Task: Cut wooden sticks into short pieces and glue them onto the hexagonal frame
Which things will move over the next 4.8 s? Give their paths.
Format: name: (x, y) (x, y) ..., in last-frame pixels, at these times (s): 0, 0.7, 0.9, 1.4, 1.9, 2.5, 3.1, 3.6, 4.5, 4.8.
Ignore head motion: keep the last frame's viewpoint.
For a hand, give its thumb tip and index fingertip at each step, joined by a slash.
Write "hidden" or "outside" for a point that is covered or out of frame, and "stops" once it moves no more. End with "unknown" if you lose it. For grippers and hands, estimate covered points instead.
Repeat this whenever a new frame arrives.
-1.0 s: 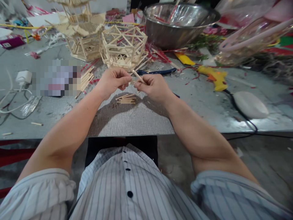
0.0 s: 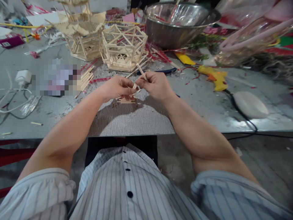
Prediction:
long wooden stick: (142, 73) (138, 71) (135, 75) (138, 87) (135, 76) (133, 88) (152, 58) (149, 60) (138, 53) (132, 55)
short wooden stick pieces: (135, 87) (119, 65) (123, 64) (130, 71) hidden hidden (132, 81) (135, 86) (133, 79) (132, 76)
left hand: (137, 92)/(133, 92) (125, 66)/(122, 73) (128, 67)/(125, 74) (135, 74)/(132, 79) (125, 92)/(125, 94) (127, 88)/(129, 89) (137, 79)/(135, 86) (138, 85)/(138, 93) (137, 83)/(134, 87) (135, 81)/(133, 85)
right hand: (127, 80)/(138, 86) (135, 74)/(138, 78) (132, 76)/(136, 80) (129, 79)/(132, 82) (132, 80)/(138, 83) (134, 89)/(134, 89) (133, 76)/(133, 81) (131, 76)/(136, 82) (127, 84)/(130, 77) (126, 91)/(128, 70)

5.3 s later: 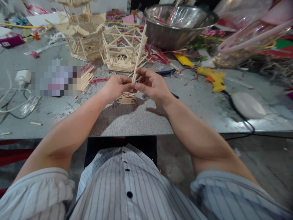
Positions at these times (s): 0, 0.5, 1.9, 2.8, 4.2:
blue-handled cutter: (163, 73) (163, 73) (163, 45) (167, 49) (140, 75)
long wooden stick: (139, 55) (150, 58) (134, 38) (150, 50) (148, 49)
short wooden stick pieces: (133, 81) (136, 85) (124, 68) (134, 78) hidden
left hand: (139, 85)/(134, 90) (141, 86)/(140, 90) (126, 71)/(127, 75) (137, 80)/(134, 84) (128, 77)/(123, 86)
right hand: (128, 85)/(129, 73) (133, 75)/(138, 81) (158, 63)/(166, 66) (142, 77)/(133, 79) (146, 88)/(139, 74)

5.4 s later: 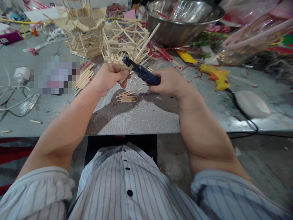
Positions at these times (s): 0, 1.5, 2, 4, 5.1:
blue-handled cutter: hidden (139, 73) (136, 77) (154, 76) (157, 72)
long wooden stick: (144, 48) (140, 48) (137, 56) (141, 57) (142, 76)
left hand: (127, 73)/(126, 80) (125, 74)/(123, 80) (123, 76)/(122, 83) (126, 77)/(125, 83) (137, 85)/(133, 91)

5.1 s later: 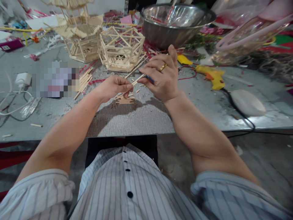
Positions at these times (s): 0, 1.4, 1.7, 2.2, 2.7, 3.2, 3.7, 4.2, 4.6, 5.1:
long wooden stick: (139, 79) (132, 96) (130, 99) (129, 93) (123, 84) (135, 90) (137, 88) (133, 66) stops
short wooden stick pieces: hidden hidden hidden hidden hidden (129, 85) (132, 89) (129, 73) (132, 74) (132, 75)
left hand: (135, 87)/(131, 93) (127, 104)/(123, 102) (125, 107)/(122, 105) (127, 100)/(122, 102) (125, 84)/(123, 90) (130, 90)/(129, 94) (132, 95)/(129, 97) (132, 77)/(129, 80) (137, 77)/(133, 82) (136, 80)/(134, 84)
right hand: (135, 81)/(134, 72) (132, 97)/(138, 98) (131, 102)/(138, 103) (130, 94)/(135, 94) (136, 82)/(138, 81) (129, 95)/(130, 84) (128, 96)/(127, 71) (124, 92)/(134, 54) (125, 90)/(137, 49) (131, 89)/(133, 58)

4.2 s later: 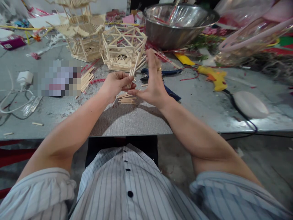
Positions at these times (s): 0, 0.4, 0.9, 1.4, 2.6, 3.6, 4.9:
long wooden stick: (136, 66) (139, 66) (137, 66) (142, 72) (134, 77) stops
short wooden stick pieces: (131, 73) (134, 74) (134, 75) (137, 82) (130, 83) hidden hidden
left hand: (134, 77)/(131, 80) (139, 77)/(135, 82) (138, 80)/(136, 84) (140, 87)/(138, 88) (130, 88)/(129, 89) unknown
right hand: (126, 92)/(137, 53) (126, 90)/(140, 49) (133, 89)/(136, 58) (137, 74)/(136, 79) (128, 85)/(129, 85) (128, 85)/(129, 84) (125, 84)/(129, 84)

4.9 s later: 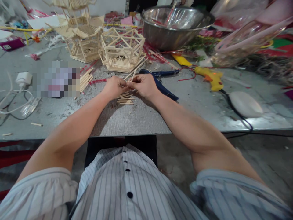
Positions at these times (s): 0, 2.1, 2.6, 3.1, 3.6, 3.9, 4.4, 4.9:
blue-handled cutter: (158, 78) (163, 42) (159, 54) (159, 54) (138, 69) (134, 71) stops
long wooden stick: (133, 76) (124, 58) (136, 67) (122, 56) (125, 57) (127, 58) stops
short wooden stick pieces: hidden (121, 67) (131, 77) (118, 66) (117, 65) hidden hidden hidden
left hand: (129, 88)/(127, 91) (124, 74)/(123, 77) (134, 82)/(131, 85) (120, 72)/(118, 78) (117, 69)/(114, 78) (119, 69)/(116, 79) stops
right hand: (124, 84)/(127, 85) (158, 60)/(163, 63) (153, 73)/(151, 68) (148, 75)/(150, 61) (139, 86)/(139, 69) (139, 89)/(139, 71) (138, 89)/(137, 74) (136, 88)/(137, 80)

